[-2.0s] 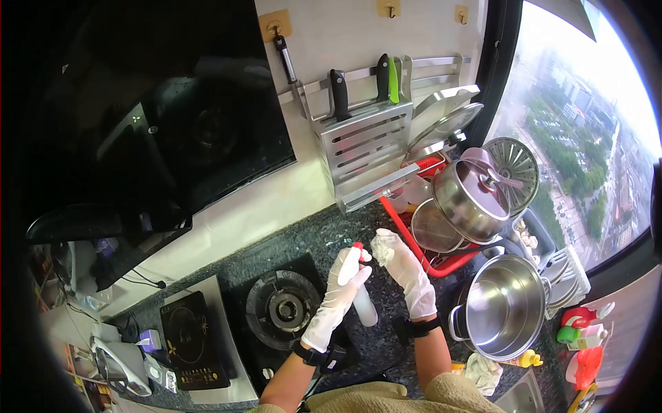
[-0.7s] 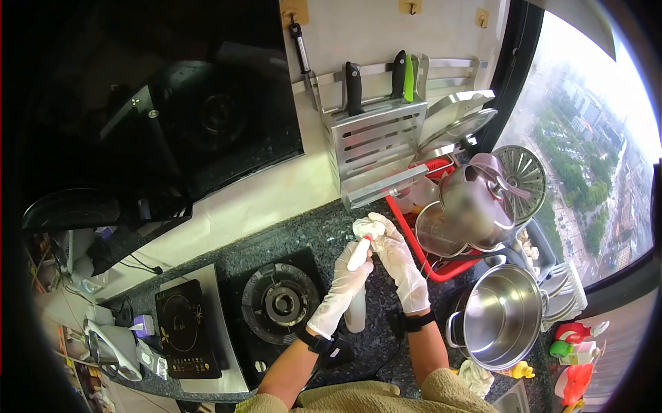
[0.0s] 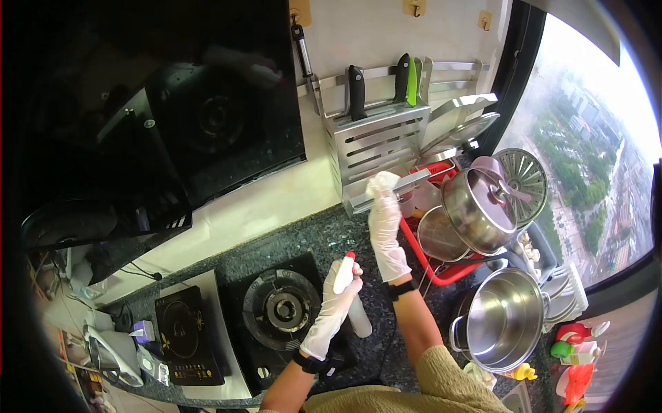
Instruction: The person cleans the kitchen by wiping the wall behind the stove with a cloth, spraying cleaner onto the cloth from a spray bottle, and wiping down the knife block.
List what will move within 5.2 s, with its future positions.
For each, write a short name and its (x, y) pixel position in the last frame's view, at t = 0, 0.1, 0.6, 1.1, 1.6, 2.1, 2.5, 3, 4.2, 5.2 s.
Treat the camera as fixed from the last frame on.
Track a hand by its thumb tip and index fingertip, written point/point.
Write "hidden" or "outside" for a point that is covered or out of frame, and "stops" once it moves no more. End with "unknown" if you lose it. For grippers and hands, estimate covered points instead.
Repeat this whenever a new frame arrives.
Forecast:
white spray bottle with red nozzle: (354, 301) (352, 302) (353, 303) (352, 307) (350, 303) (336, 306) (335, 313) (336, 317) (334, 319) (331, 321)
white cleaning cloth: (382, 184) (369, 189) (395, 185) (373, 186) (365, 189) (416, 173) (429, 168) (386, 183) (357, 193) (402, 185)
left hand: (361, 282)/(357, 268) (358, 284)/(353, 270) (355, 287)/(352, 273) (354, 293)/(350, 277) (353, 292)/(349, 276) (340, 295)/(334, 278) (337, 301)/(332, 284) (339, 305)/(336, 286) (340, 306)/(335, 286) (334, 308)/(331, 292)
right hand: (378, 199)/(373, 181) (362, 205)/(357, 188) (388, 190)/(386, 190) (369, 188)/(369, 191) (366, 191)/(364, 190) (417, 175)/(413, 173) (422, 172)/(420, 171) (386, 183)/(384, 185) (353, 205)/(348, 196) (393, 186)/(392, 185)

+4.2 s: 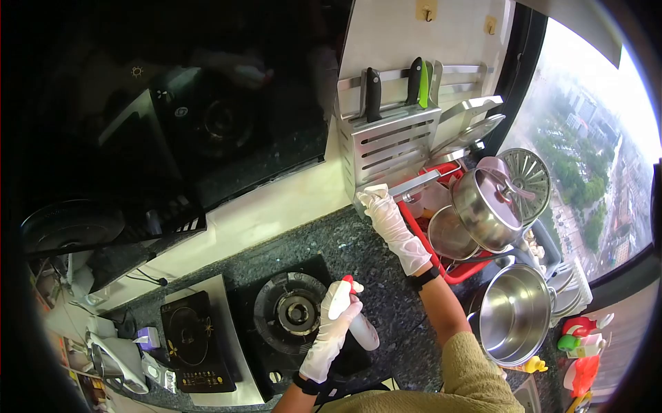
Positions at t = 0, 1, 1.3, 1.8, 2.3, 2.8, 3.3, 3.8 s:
white spray bottle with red nozzle: (355, 319) (352, 322) (354, 323) (366, 326) (355, 328) (361, 328) (359, 334) (364, 331)
white cleaning cloth: (371, 194) (414, 185) (383, 196) (372, 200) (432, 181) (419, 189) (429, 185) (400, 192)
right hand: (367, 206)/(362, 197) (406, 186)/(405, 185) (384, 194)/(382, 189) (370, 202)/(367, 200) (425, 177)/(427, 175) (411, 184)/(415, 181) (422, 180)/(426, 178) (398, 188)/(397, 189)

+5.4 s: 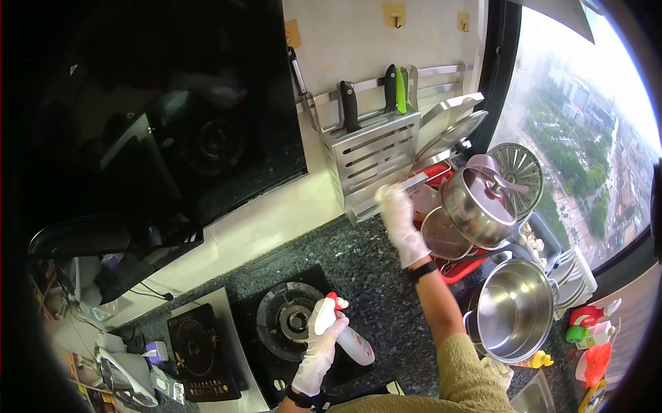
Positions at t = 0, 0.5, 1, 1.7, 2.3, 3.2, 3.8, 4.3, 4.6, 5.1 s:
white spray bottle with red nozzle: (345, 336) (342, 338) (347, 329) (344, 333) (335, 338) (346, 354) (335, 348) (335, 344) stops
white cleaning cloth: (387, 194) (408, 145) (381, 158) (395, 142) (340, 255) (355, 277) (396, 142) (401, 136) (338, 167) (359, 169)
left hand: (347, 321)/(339, 299) (342, 325)/(334, 305) (345, 315)/(337, 294) (342, 318)/(332, 294) (337, 325)/(327, 302) (350, 335)/(343, 318) (335, 333)/(327, 311) (332, 330)/(325, 310) (337, 327)/(329, 304) (337, 328)/(328, 304)
right hand: (388, 195)/(388, 194) (405, 143)/(407, 141) (381, 155)/(381, 156) (395, 138)/(396, 138) (351, 252)/(341, 245) (364, 270)/(363, 267) (398, 141)/(401, 140) (395, 138)/(397, 136) (342, 169)/(342, 163) (360, 171)/(363, 165)

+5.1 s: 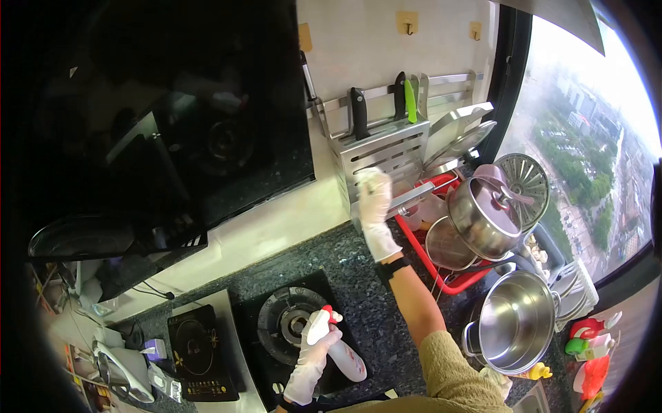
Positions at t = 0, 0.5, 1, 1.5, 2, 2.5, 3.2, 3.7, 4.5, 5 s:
white spray bottle with red nozzle: (339, 350) (344, 349) (333, 352) (340, 357) (340, 353) (336, 355) (325, 365) (318, 365) (323, 361) (326, 364)
white cleaning cloth: (367, 177) (352, 185) (405, 168) (413, 170) (374, 183) (374, 190) (416, 170) (411, 172) (417, 144) (390, 136)
left hand: (339, 336)/(331, 311) (345, 335)/(338, 311) (334, 339)/(328, 318) (340, 345)/(332, 321) (338, 343)/(330, 320) (332, 343)/(326, 322) (322, 354)/(314, 333) (313, 354)/(305, 334) (318, 350)/(309, 328) (321, 352)/(314, 331)
right hand: (368, 179)/(371, 173) (351, 183)/(352, 183) (397, 168)/(404, 162) (407, 167)/(409, 164) (371, 183)/(373, 184) (372, 188)/(377, 188) (416, 170)/(414, 169) (412, 169)/(415, 168) (413, 142)/(415, 142) (386, 138)/(385, 130)

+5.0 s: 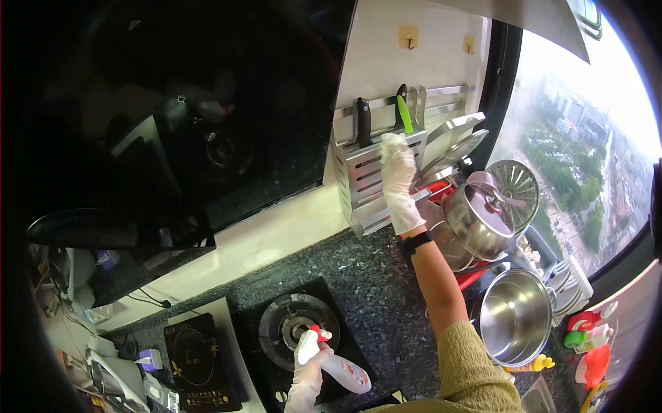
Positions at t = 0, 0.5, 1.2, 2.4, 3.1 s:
white cleaning cloth: (392, 144) (371, 148) (382, 144) (370, 179) (374, 181)
right hand: (389, 146)/(388, 138) (372, 152)/(372, 143) (370, 151)/(372, 147) (367, 181)/(367, 182) (381, 183)/(380, 171)

